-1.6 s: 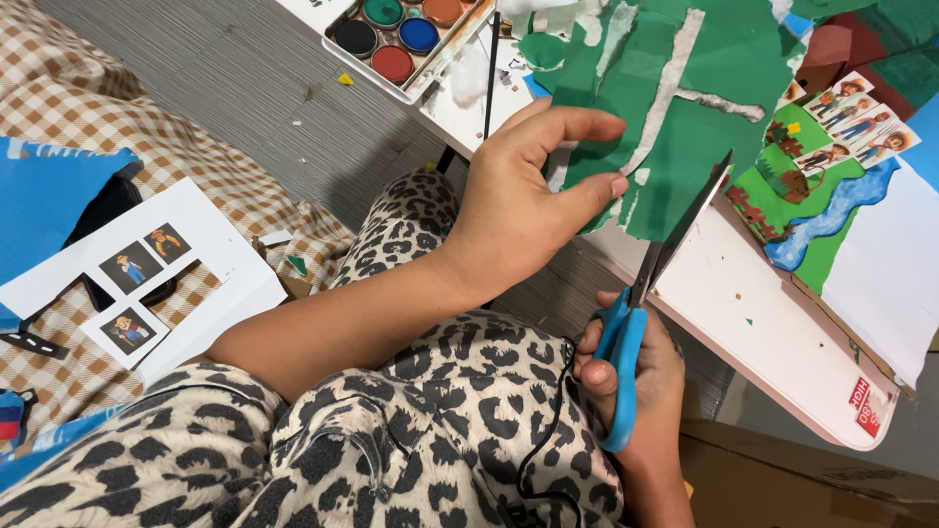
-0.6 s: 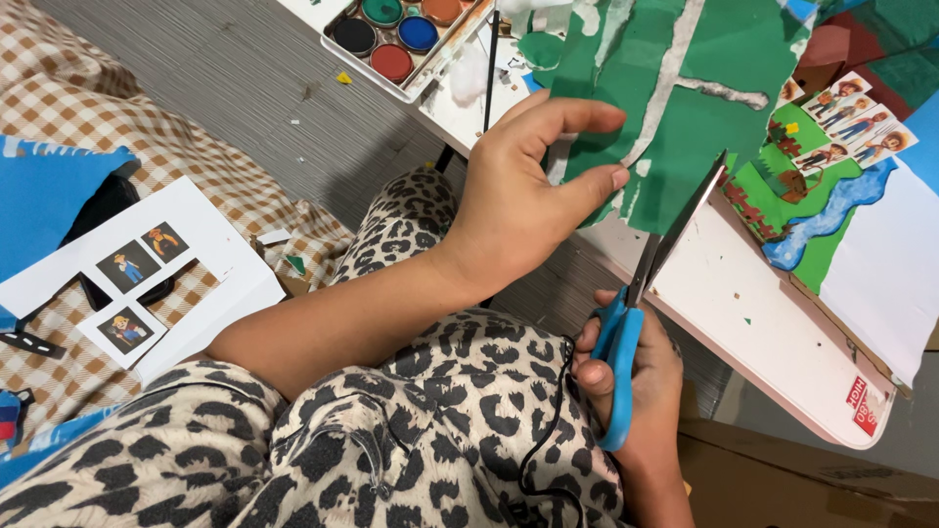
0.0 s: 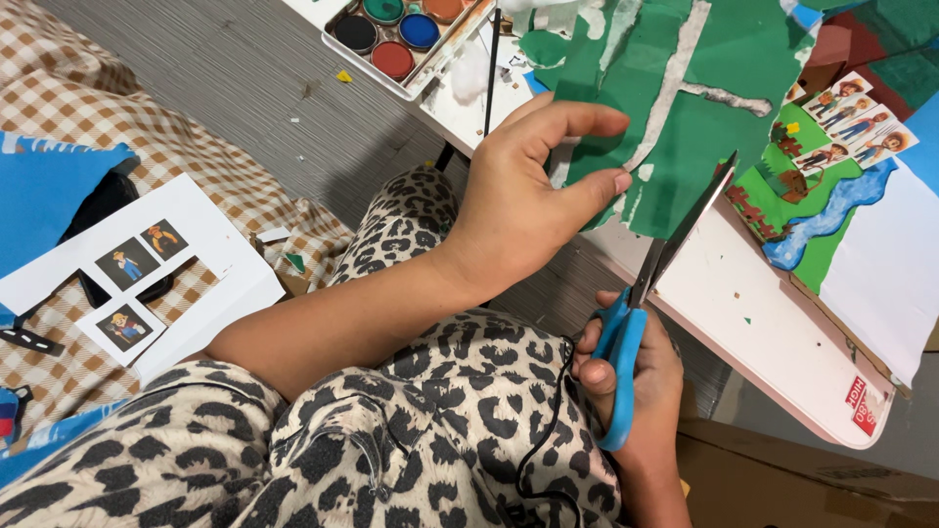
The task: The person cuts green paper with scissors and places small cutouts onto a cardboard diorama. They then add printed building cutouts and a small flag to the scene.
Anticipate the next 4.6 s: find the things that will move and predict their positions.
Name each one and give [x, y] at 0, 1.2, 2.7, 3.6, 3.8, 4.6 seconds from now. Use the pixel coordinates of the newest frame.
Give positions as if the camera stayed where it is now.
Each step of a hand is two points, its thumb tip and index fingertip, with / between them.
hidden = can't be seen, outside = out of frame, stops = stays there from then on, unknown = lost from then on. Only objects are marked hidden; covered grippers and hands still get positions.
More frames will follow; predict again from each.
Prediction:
blue-handled scissors: [640, 292] [641, 292] [642, 290] [650, 344] [695, 352] [661, 271]
large torn green paper sheet: [681, 100] [684, 104] [683, 107] [666, 53] [705, 68] [696, 110]
left hand: [622, 181]/[617, 125] [625, 185]/[623, 131] [623, 187]/[621, 134] [595, 122]/[598, 51] [609, 122]/[627, 61] [626, 201]/[628, 147]
right hand: [590, 361]/[602, 301] [585, 359]/[604, 303] [580, 335]/[602, 321] [651, 371]/[618, 358] [683, 361]/[648, 356] [631, 348]/[614, 280]

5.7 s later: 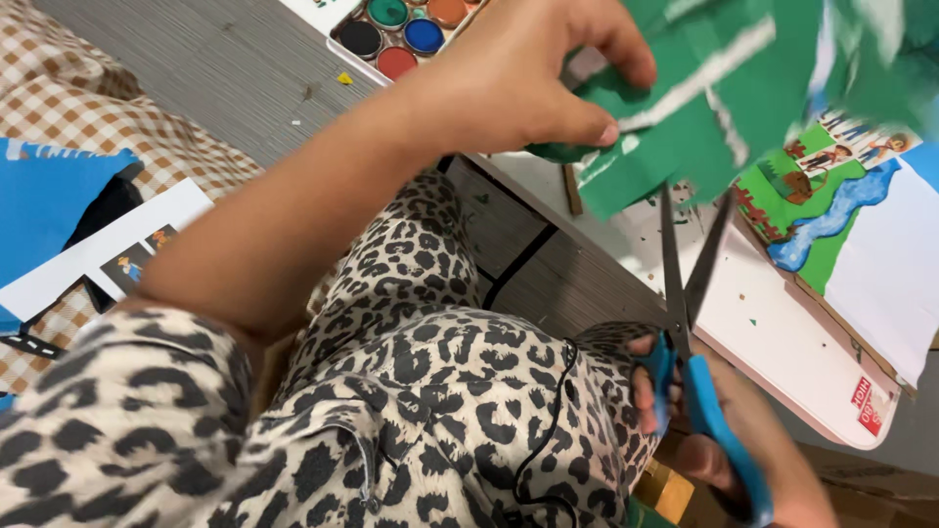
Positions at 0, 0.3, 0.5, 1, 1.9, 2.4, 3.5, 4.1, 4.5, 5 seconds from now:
blue-handled scissors: [679, 340] [689, 314] [684, 308] [663, 353] [677, 296] [669, 288] [799, 325] [813, 284] [825, 246] [671, 296]
large torn green paper sheet: [712, 88] [737, 117] [740, 124] [731, 105] [700, 142] [692, 148] [611, 47] stops
small green paper cutout: hidden hidden hidden hidden hidden hidden hidden [685, 256] [711, 246] [733, 183]
left hand: [595, 138]/[625, 78] [620, 143]/[661, 94] [638, 154]/[685, 103] [665, 127]/[702, 74] [615, 163]/[654, 124] [612, 169]/[652, 128] [617, 291]/[632, 251] [696, 245]/[692, 229] [711, 243]/[709, 223] [755, 147]/[749, 135]
right hand: [665, 359]/[626, 343] [712, 405]/[659, 340] [702, 398]/[663, 336] [701, 379]/[662, 388] [705, 369]/[648, 329] [679, 366]/[641, 332] [753, 392]/[729, 340] [693, 319]/[740, 273] [689, 281]/[741, 244] [631, 390]/[627, 298]

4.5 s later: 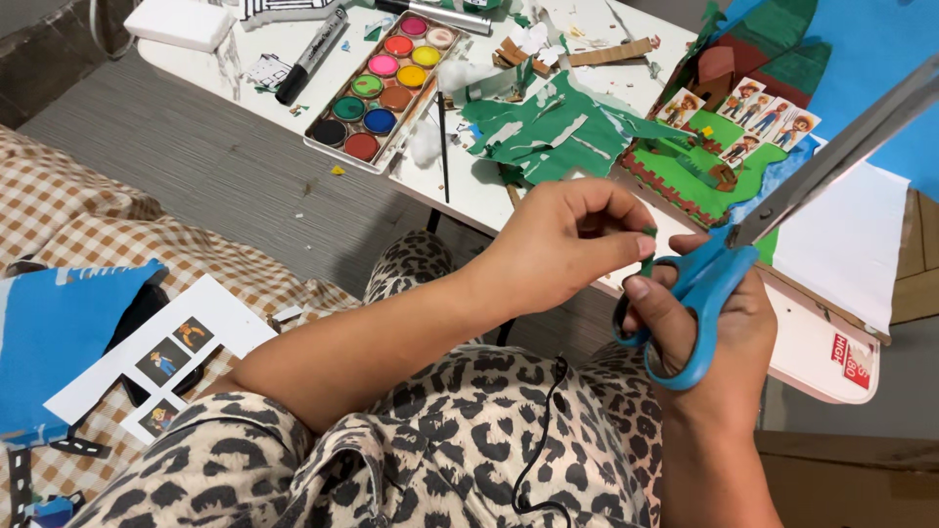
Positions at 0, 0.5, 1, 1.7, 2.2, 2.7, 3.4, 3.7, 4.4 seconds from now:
blue-handled scissors: [741, 238] [620, 298] [613, 278] [611, 279] [608, 281] [607, 283] [602, 284] [603, 284] [610, 288]
small green paper cutout: [648, 252] [650, 196] [649, 204] [644, 205] stops
left hand: [646, 249]/[645, 233] [658, 166]/[655, 157] [660, 175]/[655, 166] [652, 174]/[655, 161] [648, 176]/[651, 167] [647, 175]/[647, 165] [642, 175]/[643, 163] [644, 174]/[645, 162] [635, 168]/[637, 157]
right hand: [637, 285]/[677, 248] [600, 387]/[600, 313] [587, 359]/[600, 297] [583, 358]/[596, 305] [577, 364]/[592, 310] [576, 360]/[592, 315] [576, 370]/[588, 308] [576, 371]/[589, 311] [572, 373]/[596, 303]

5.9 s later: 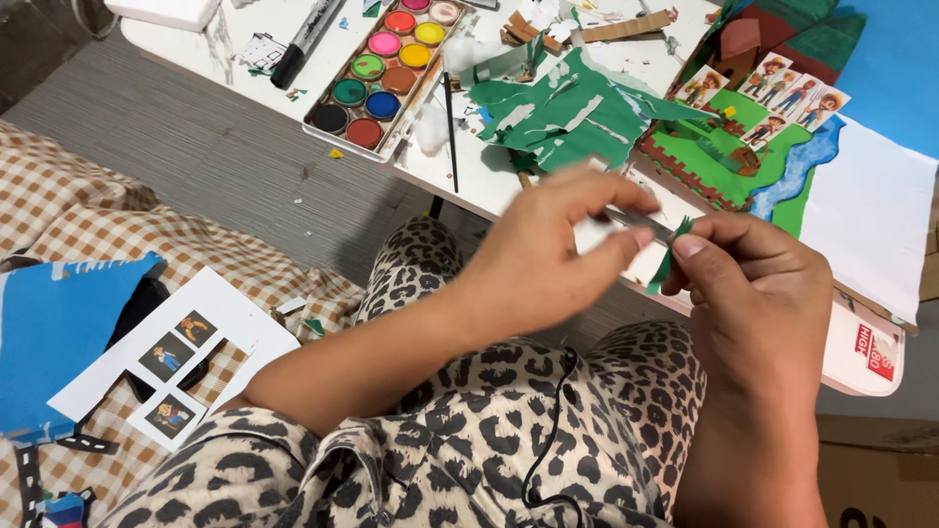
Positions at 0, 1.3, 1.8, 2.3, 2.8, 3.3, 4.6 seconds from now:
small green paper cutout: [671, 252] [651, 258] [652, 253] [654, 250] [678, 222] [681, 220] [657, 231]
left hand: [644, 243]/[646, 218] [651, 230]/[648, 212] [654, 228]/[647, 213] [655, 233]/[644, 219] [655, 227]/[642, 218] [665, 238]/[649, 224] [649, 221]/[658, 214]
right hand: [688, 243]/[687, 229] [665, 253]/[667, 241] [665, 249]/[666, 241] [666, 250]/[666, 242] [685, 232]/[689, 223] [680, 231]/[691, 229] [672, 236]/[687, 220]

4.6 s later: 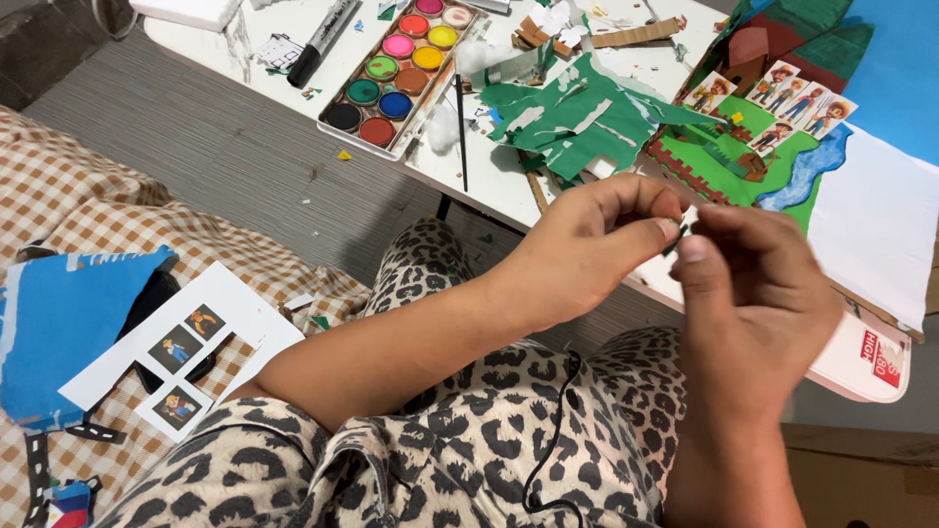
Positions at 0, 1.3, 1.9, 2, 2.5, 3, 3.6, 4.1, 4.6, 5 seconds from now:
small green paper cutout: [678, 239] [690, 236] [691, 239] [682, 247] [681, 247] [683, 259] [703, 235] [706, 232] [699, 236] [704, 241]
left hand: [670, 229]/[679, 223] [685, 225]/[667, 200] [685, 229]/[666, 206] [685, 229]/[667, 206] [682, 218]/[680, 175] [686, 234]/[698, 182] [693, 235]/[715, 172] [691, 236]/[705, 173] [683, 241]/[693, 169] [686, 254]/[692, 181]
right hand: [694, 246]/[710, 229] [707, 233]/[706, 245] [689, 251]/[692, 247] [686, 250]/[689, 248] [686, 249]/[690, 246] [701, 252]/[701, 238] [720, 241]/[717, 248] [721, 240]/[723, 239] [732, 244]/[774, 225] [736, 230]/[790, 226]

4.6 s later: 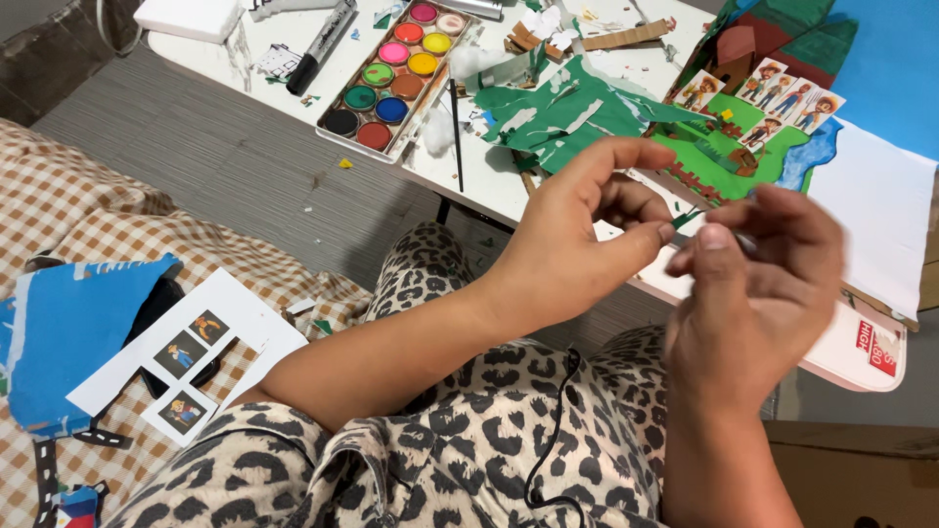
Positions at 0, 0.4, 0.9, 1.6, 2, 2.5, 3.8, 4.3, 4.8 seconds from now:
small green paper cutout: [682, 223] [688, 228] [684, 225] [674, 213] [664, 226] [661, 216] [668, 168] [684, 140] [663, 110]
left hand: [666, 228]/[673, 156] [670, 241]/[673, 168] [671, 237]/[660, 177] [659, 220]/[652, 162] [664, 220]/[646, 142] [660, 218]/[646, 115] [662, 176]/[655, 106] [667, 157]/[660, 97] [658, 114]/[643, 62]
right hand: [716, 229]/[756, 207] [719, 215]/[773, 208] [708, 224]/[775, 211] [667, 245]/[720, 198] [664, 245]/[711, 201] [658, 239]/[711, 200] [675, 191]/[702, 128] [742, 292]/[774, 246] [792, 339]/[824, 301]

